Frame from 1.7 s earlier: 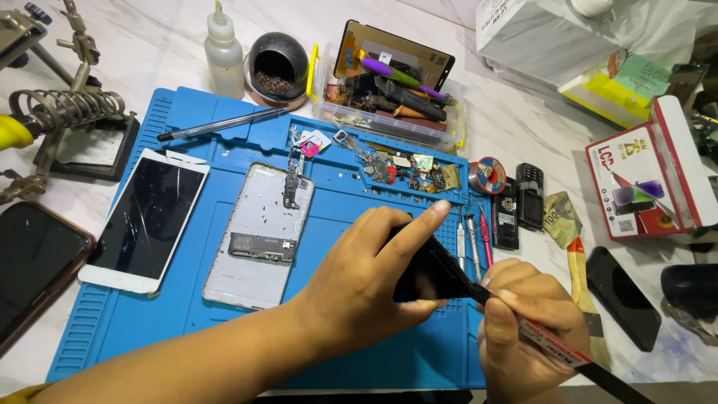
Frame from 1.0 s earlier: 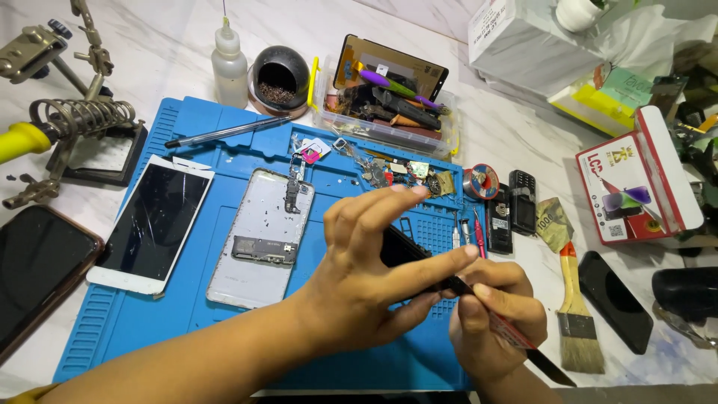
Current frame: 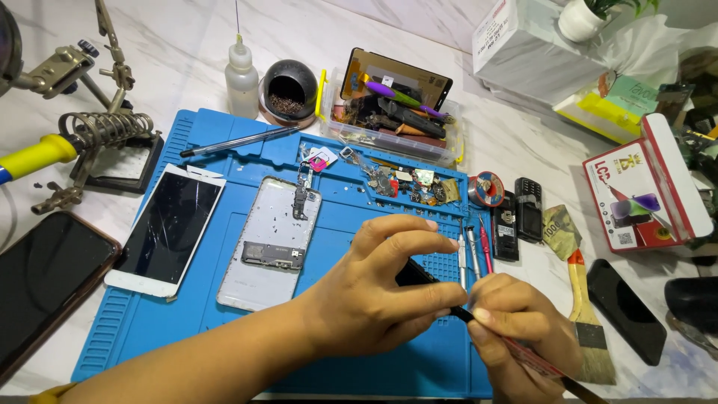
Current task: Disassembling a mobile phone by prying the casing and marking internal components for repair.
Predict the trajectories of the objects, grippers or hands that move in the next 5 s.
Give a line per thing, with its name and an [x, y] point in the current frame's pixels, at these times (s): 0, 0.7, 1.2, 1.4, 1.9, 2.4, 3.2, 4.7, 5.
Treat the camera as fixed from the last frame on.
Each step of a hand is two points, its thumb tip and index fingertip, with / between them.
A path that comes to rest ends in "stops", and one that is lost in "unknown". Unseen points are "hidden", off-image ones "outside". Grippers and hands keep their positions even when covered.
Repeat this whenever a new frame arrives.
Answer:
black smartphone: [413, 275] [397, 250] [379, 243] [377, 243] [372, 239] [364, 234] [361, 231] [348, 228] [348, 229]
flat metal pry tool with red label: [532, 359] [487, 336] [461, 319] [461, 313] [453, 309] [452, 302] [451, 291] [444, 304] [444, 304]
left hand: [442, 304]/[457, 300] [424, 264]/[437, 259] [413, 242]/[405, 223] [412, 241]/[405, 219] [408, 234]/[397, 208] [399, 223]/[387, 198] [392, 211]/[377, 185] [370, 184]/[341, 143] [368, 184]/[340, 143]
right hand: [473, 325]/[475, 320] [426, 304]/[426, 306] [402, 293]/[407, 296] [401, 289]/[406, 295] [397, 287]/[403, 291] [396, 283]/[402, 288] [399, 278]/[408, 286] [397, 275]/[397, 275] [396, 276]/[396, 276]

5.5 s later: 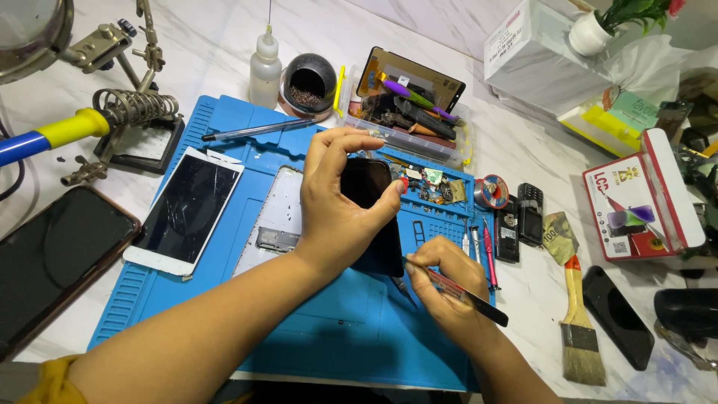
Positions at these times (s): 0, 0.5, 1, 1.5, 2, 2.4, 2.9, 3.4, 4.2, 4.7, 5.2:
black smartphone: [376, 219] [374, 218] [376, 219] [388, 217] [410, 224] [407, 229] [413, 225] stops
flat metal pry tool with red label: [458, 292] [459, 277] [461, 269] [495, 290] [520, 252] [512, 254] [514, 260] [504, 264] [501, 249] [505, 239] [502, 240]
left hand: [398, 181]/[380, 147] [396, 181]/[380, 155] [397, 181]/[380, 157] [390, 171]/[374, 157] [386, 203]/[399, 155] [371, 206]/[390, 177] [415, 236]/[441, 226] [409, 235]/[443, 229] [406, 244]/[445, 231] [409, 233]/[444, 230] [417, 231]/[438, 237]
right hand: [408, 264]/[411, 269] [407, 264]/[406, 268] [407, 262]/[408, 266] [437, 260]/[435, 256] [465, 241]/[464, 239] [463, 242]/[461, 236] [465, 245]/[470, 246] [463, 243]/[464, 242] stops

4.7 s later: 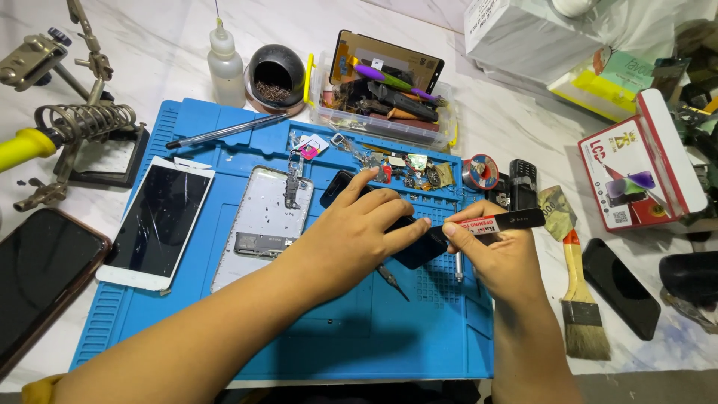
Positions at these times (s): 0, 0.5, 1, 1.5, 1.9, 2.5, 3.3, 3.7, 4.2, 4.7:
black smartphone: [388, 222] [392, 224] [390, 223] [393, 229] [395, 239] [390, 243] [398, 249] [413, 253] [419, 289] [409, 247]
flat metal pry tool with red label: [490, 224] [487, 226] [484, 241] [483, 242] [490, 248] [493, 252] [514, 259] [528, 261] [472, 251] [495, 221]
left hand: [389, 227]/[425, 222] [396, 224]/[418, 229] [393, 230]/[410, 235] [402, 232]/[406, 245] [409, 240]/[422, 251] [405, 242]/[421, 254] [425, 256]/[418, 260] [425, 255]/[430, 254] [439, 295]/[415, 270] [416, 240]/[396, 232]
right hand: [445, 225]/[448, 229] [445, 228]/[446, 230] [445, 232]/[444, 237] [476, 239]/[445, 242] [505, 246]/[454, 253] [507, 246]/[456, 258] [533, 253]/[476, 266] [535, 264]/[483, 273] [416, 269]/[430, 270] [435, 221]/[444, 220]

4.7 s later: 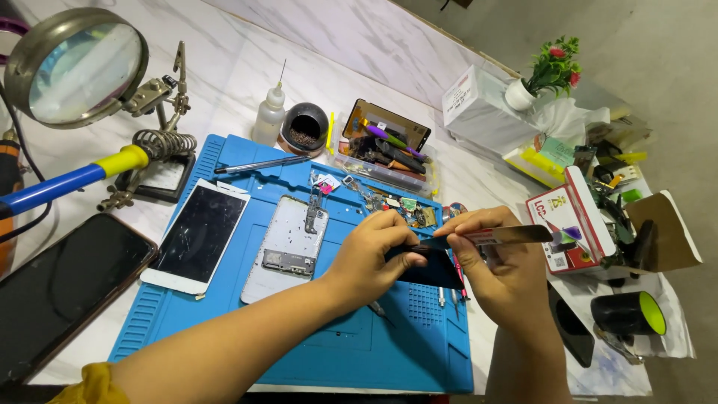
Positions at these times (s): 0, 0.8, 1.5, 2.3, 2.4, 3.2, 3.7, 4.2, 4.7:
black smartphone: [421, 264] [419, 266] [421, 263] [420, 255] [420, 254] [420, 256] [419, 261] [399, 280] [412, 249]
flat metal pry tool with red label: [491, 237] [474, 246] [485, 236] [480, 238] [480, 237] [475, 249] [470, 249] [451, 273] [471, 295]
left hand: [426, 258]/[411, 252] [425, 259]/[417, 255] [424, 253]/[416, 250] [419, 246]/[414, 245] [419, 246]/[414, 245] [420, 248]/[415, 247] [420, 258]/[414, 252] [411, 301]/[411, 281] [414, 280]/[428, 215]
right hand: [453, 237]/[458, 236] [447, 243]/[440, 249] [456, 234]/[448, 238] [446, 230]/[445, 233] [446, 230]/[444, 233] [450, 244]/[445, 242] [441, 250]/[439, 249] [413, 282]/[408, 273] [425, 291]/[429, 277]

